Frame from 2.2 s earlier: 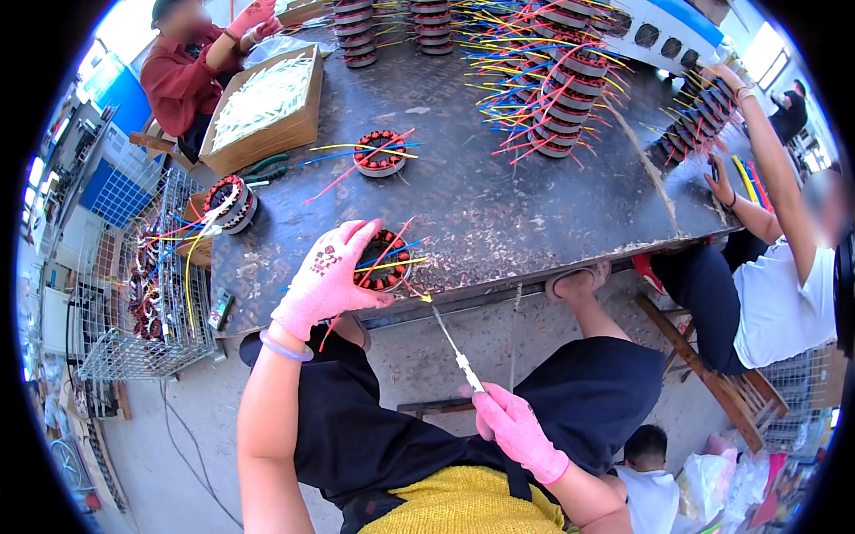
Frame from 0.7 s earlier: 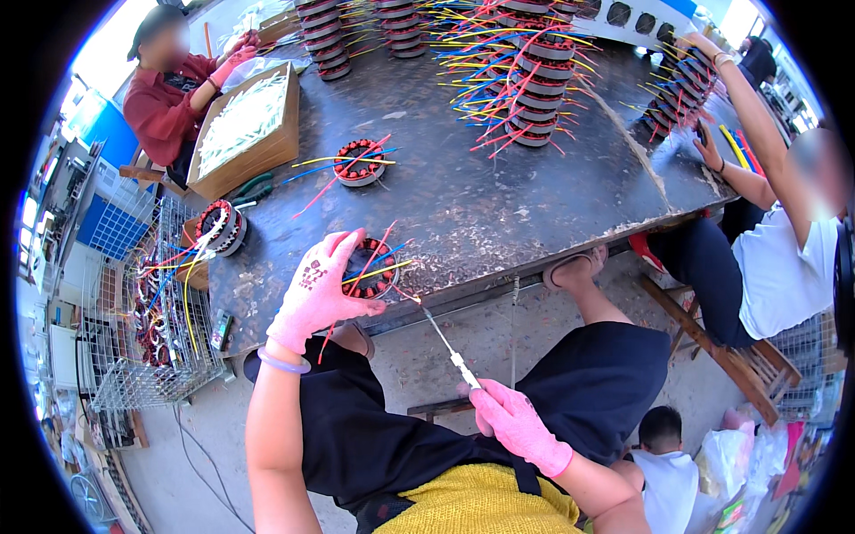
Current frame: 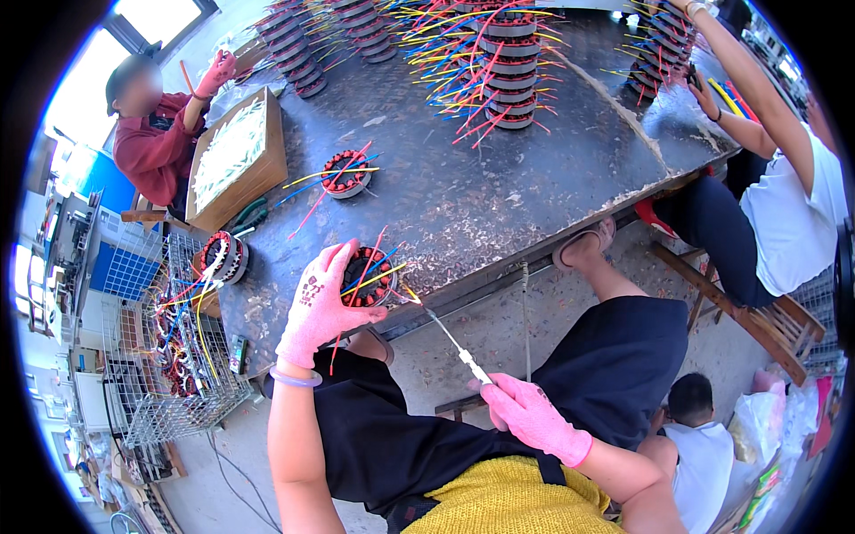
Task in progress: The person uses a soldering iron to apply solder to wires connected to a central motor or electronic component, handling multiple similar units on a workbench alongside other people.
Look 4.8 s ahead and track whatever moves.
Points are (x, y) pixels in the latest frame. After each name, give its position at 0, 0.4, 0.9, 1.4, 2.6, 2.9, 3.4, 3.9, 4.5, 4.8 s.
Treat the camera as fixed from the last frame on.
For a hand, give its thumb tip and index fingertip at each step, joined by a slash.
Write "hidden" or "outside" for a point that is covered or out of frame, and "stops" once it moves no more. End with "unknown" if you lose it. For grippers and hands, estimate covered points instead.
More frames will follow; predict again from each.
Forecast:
white-handled soldering torch: (472, 363) (471, 363) (470, 363) (473, 364) (499, 344) (487, 357) (476, 362) stops
right hand: (485, 389)/(473, 391) (485, 389)/(473, 390) (485, 389)/(473, 391) (487, 390)/(474, 390) (512, 373)/(494, 371) (499, 385)/(483, 382) (492, 390)/(477, 389) stops

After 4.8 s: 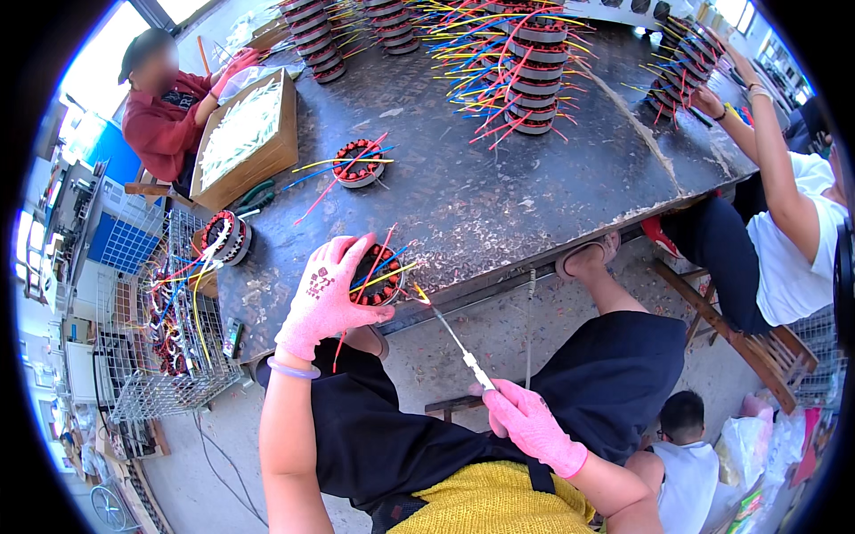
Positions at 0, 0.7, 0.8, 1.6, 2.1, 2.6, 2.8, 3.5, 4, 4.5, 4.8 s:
white-handled soldering torch: (476, 367) (475, 366) (476, 366) (486, 361) (514, 340) (511, 342) (512, 343) (510, 343) (491, 356) (475, 360) (472, 359)
motor stator with colored wires: (372, 274) (373, 275) (372, 275) (373, 274) (355, 273) (358, 278) (355, 280) (354, 288) (361, 280) stops
right hand: (487, 395)/(472, 392) (488, 395)/(472, 393) (489, 394)/(473, 393) (499, 389)/(480, 384) (527, 369)/(507, 370) (524, 370)/(506, 370) (525, 371)/(505, 370) (524, 371)/(505, 371) (504, 385)/(487, 378) (490, 389)/(474, 385) (487, 389)/(470, 386)

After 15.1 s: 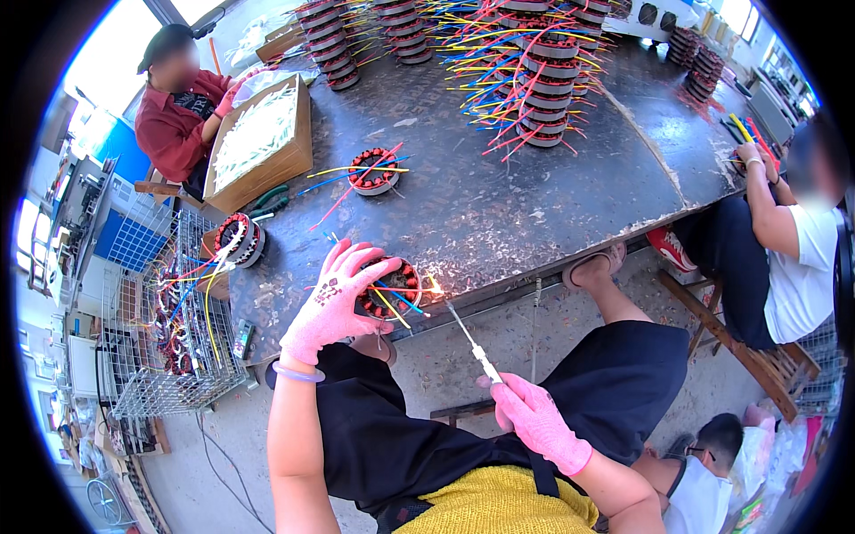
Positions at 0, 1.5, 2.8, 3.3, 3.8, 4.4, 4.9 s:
white-handled soldering torch: hidden (485, 359) (483, 359) (484, 359) (481, 358) (493, 356) (556, 336)
motor stator with colored wires: (387, 288) (388, 288) (388, 287) (388, 287) (386, 287) (387, 288) (352, 169)
left hand: (383, 330)/(399, 261) (381, 329)/(396, 261) (384, 330)/(397, 262) (385, 330)/(397, 262) (386, 329)/(396, 261) (390, 327)/(398, 264) (369, 197)/(343, 146)

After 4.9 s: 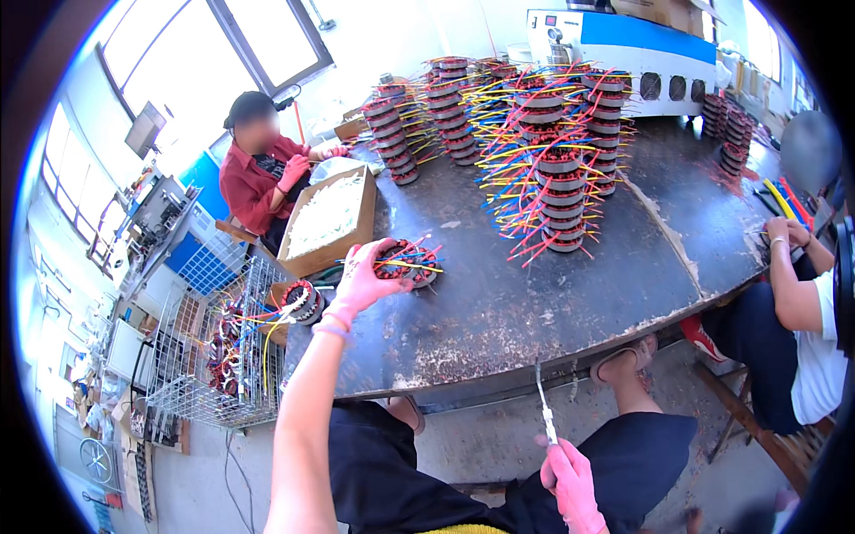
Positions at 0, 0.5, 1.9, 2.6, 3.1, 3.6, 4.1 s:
white-handled soldering torch: (549, 422) (558, 417) (571, 425) (568, 420) (587, 418) (614, 412) (623, 404)
left hand: (409, 288)/(393, 243) (423, 282)/(408, 237) (417, 286)/(408, 235) (417, 292)/(410, 234) (424, 282)/(420, 246) (580, 240)/(529, 219) (576, 225)/(523, 205)
right hand: (552, 447)/(536, 442) (560, 442)/(544, 438) (573, 450)/(554, 445) (570, 446)/(553, 441) (586, 445)/(570, 436) (611, 439)/(595, 428) (621, 428)/(608, 446)

